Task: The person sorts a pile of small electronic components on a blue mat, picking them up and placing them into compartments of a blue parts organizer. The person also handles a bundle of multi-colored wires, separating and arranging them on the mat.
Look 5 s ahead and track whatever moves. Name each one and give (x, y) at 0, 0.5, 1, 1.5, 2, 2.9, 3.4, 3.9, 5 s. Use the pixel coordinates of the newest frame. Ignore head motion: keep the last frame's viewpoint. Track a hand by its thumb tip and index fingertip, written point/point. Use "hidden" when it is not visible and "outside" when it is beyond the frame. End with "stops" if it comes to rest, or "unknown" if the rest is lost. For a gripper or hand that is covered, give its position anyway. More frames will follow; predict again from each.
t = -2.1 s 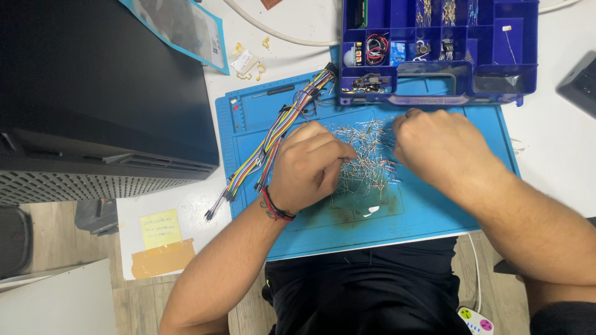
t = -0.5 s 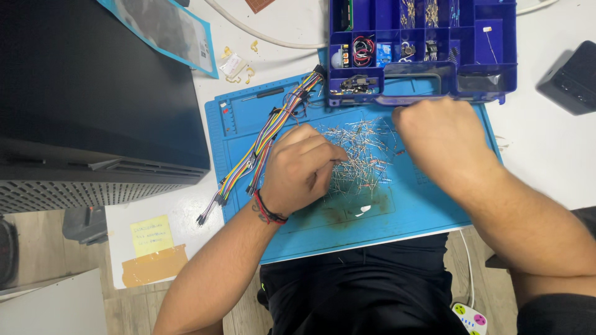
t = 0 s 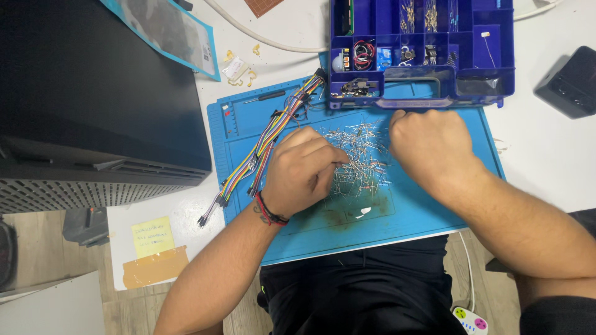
left hand: (334, 148)/(347, 163) (325, 152)/(346, 163) (326, 152)/(346, 163) (326, 151)/(344, 162) (324, 151)/(344, 162) (337, 150)/(346, 164) (326, 152)/(347, 162) (343, 186)/(347, 195) (242, 95)/(251, 120)
right hand: (410, 129)/(409, 126) (411, 140)/(411, 136) (463, 47)/(467, 42) (463, 44)/(475, 55) (445, 126)/(445, 136) (423, 129)/(428, 137) (473, 49)/(479, 46) (439, 38)/(464, 48) (344, 132)/(372, 131)

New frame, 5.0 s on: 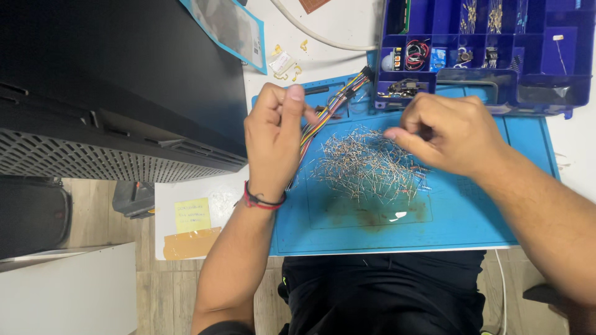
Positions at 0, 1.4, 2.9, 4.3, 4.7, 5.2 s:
long multicolored jumper wire bundle: (304, 138) (314, 122) (314, 131) stops
orange wire: hidden (374, 94) (384, 117) (348, 123) (376, 128) (380, 130)
left hand: (295, 89)/(300, 114) (307, 118)/(301, 92) (354, 160)/(366, 159) (347, 129)/(358, 112) (369, 135)/(384, 121) (375, 137)/(389, 131)
right hand: (388, 133)/(418, 134) (377, 120)/(363, 115) (397, 107)/(390, 104) (373, 141)/(372, 149) (388, 127)/(384, 126) (385, 117)/(370, 122)

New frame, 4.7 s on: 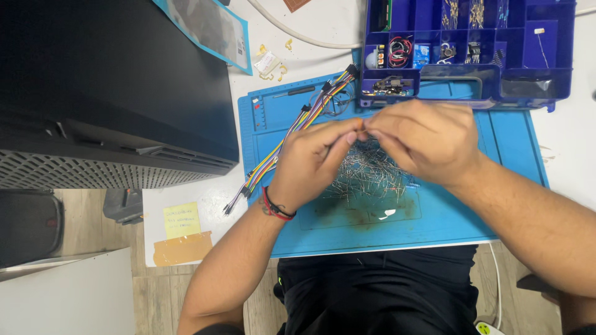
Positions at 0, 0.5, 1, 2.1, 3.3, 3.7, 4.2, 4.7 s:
orange wire: (361, 128) (365, 130) (365, 135) (366, 140) (359, 132) (355, 127) (360, 124) (363, 127)
left hand: (354, 135)/(369, 120) (360, 137)/(374, 130) (368, 145)/(375, 135) (365, 151)/(372, 141) (353, 133)/(355, 128) (350, 126)/(348, 120) (352, 129)/(352, 124) (351, 128)/(354, 124)
right hand: (372, 126)/(369, 126) (369, 116)/(355, 122) (372, 121)/(358, 130) (368, 135)/(359, 137) (370, 119)/(365, 113) (365, 146)/(366, 120) (371, 127)/(374, 116) (372, 128)/(377, 126)

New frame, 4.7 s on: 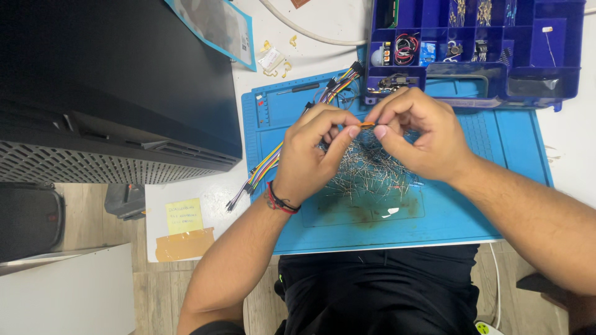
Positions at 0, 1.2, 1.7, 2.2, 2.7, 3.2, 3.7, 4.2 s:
long multicolored jumper wire bundle: (283, 146) (283, 146) (283, 146) (283, 146) (318, 113) (319, 107) (314, 110) (312, 110)
orange wire: (367, 125) (400, 44) (402, 44) (401, 42) (400, 43) (400, 42) (403, 48) (403, 48)
left hand: (355, 126)/(358, 121) (345, 123)/(349, 113) (344, 122)/(349, 114) (336, 115)/(340, 110) (323, 119)/(323, 106) (310, 114)/(313, 106) (302, 117)/(307, 106) (319, 111)/(312, 108)
right hand: (376, 126)/(381, 124) (415, 61)/(400, 40) (400, 77)/(401, 55) (387, 87)/(399, 49) (377, 95)/(399, 46) (377, 93)/(402, 47) (382, 91)/(391, 64) (378, 99)/(380, 86)

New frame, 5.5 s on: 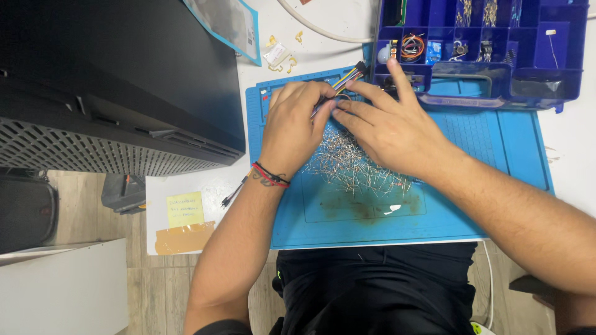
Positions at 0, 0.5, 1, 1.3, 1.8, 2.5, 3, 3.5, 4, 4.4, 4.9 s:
thin purple-brown wire: (343, 97) (343, 97) (343, 97) (343, 97) (343, 97) (343, 97) (341, 92) (340, 91) (342, 101) (357, 92) (379, 77)
left hand: (332, 103)/(332, 98) (325, 111)/(335, 85) (330, 112)/(331, 83) (329, 111)/(326, 81) (323, 104)/(318, 97) (321, 104)/(319, 104) (351, 121)/(338, 97) (317, 93)/(325, 91) (327, 94)/(325, 87) (303, 82)/(313, 73) (318, 92)/(333, 82)
right hand: (352, 124)/(335, 110) (355, 125)/(340, 116) (339, 137)/(340, 105) (339, 136)/(341, 99) (347, 127)/(343, 99) (352, 118)/(353, 76) (374, 100)/(351, 77) (359, 116)/(347, 93) (352, 112)/(352, 99) (372, 102)/(363, 105) (402, 76)/(395, 76)

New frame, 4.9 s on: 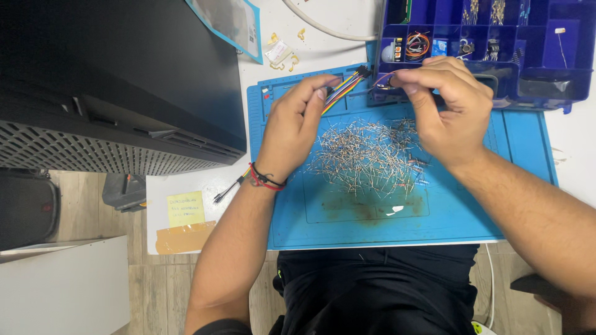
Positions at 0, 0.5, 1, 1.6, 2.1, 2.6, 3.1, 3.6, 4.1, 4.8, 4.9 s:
thin purple-brown wire: (385, 77) (388, 75) (391, 76) (387, 91) (386, 88) (378, 106) (384, 107) (367, 117) (375, 114) stops
thin dark wire: hidden hidden hidden (303, 95) (299, 105) stops
left hand: (321, 92)/(336, 81) (321, 88)/(338, 78) (293, 91)/(300, 78) (287, 103)/(298, 71) (307, 92)/(307, 101) (374, 127)/(369, 110) (374, 133)/(383, 124) (354, 112)/(368, 97) (363, 117)/(376, 111) (368, 118)/(369, 115) (365, 118)/(368, 115)
right hand: (407, 75)/(400, 75) (398, 83)/(389, 84) (401, 85)/(390, 86) (402, 88)/(397, 85) (396, 88)/(394, 83) (386, 99)/(386, 101) (386, 96)/(386, 96) (371, 120)/(371, 121) (380, 107)/(373, 109) (389, 99)/(378, 97) (385, 103)/(376, 98)

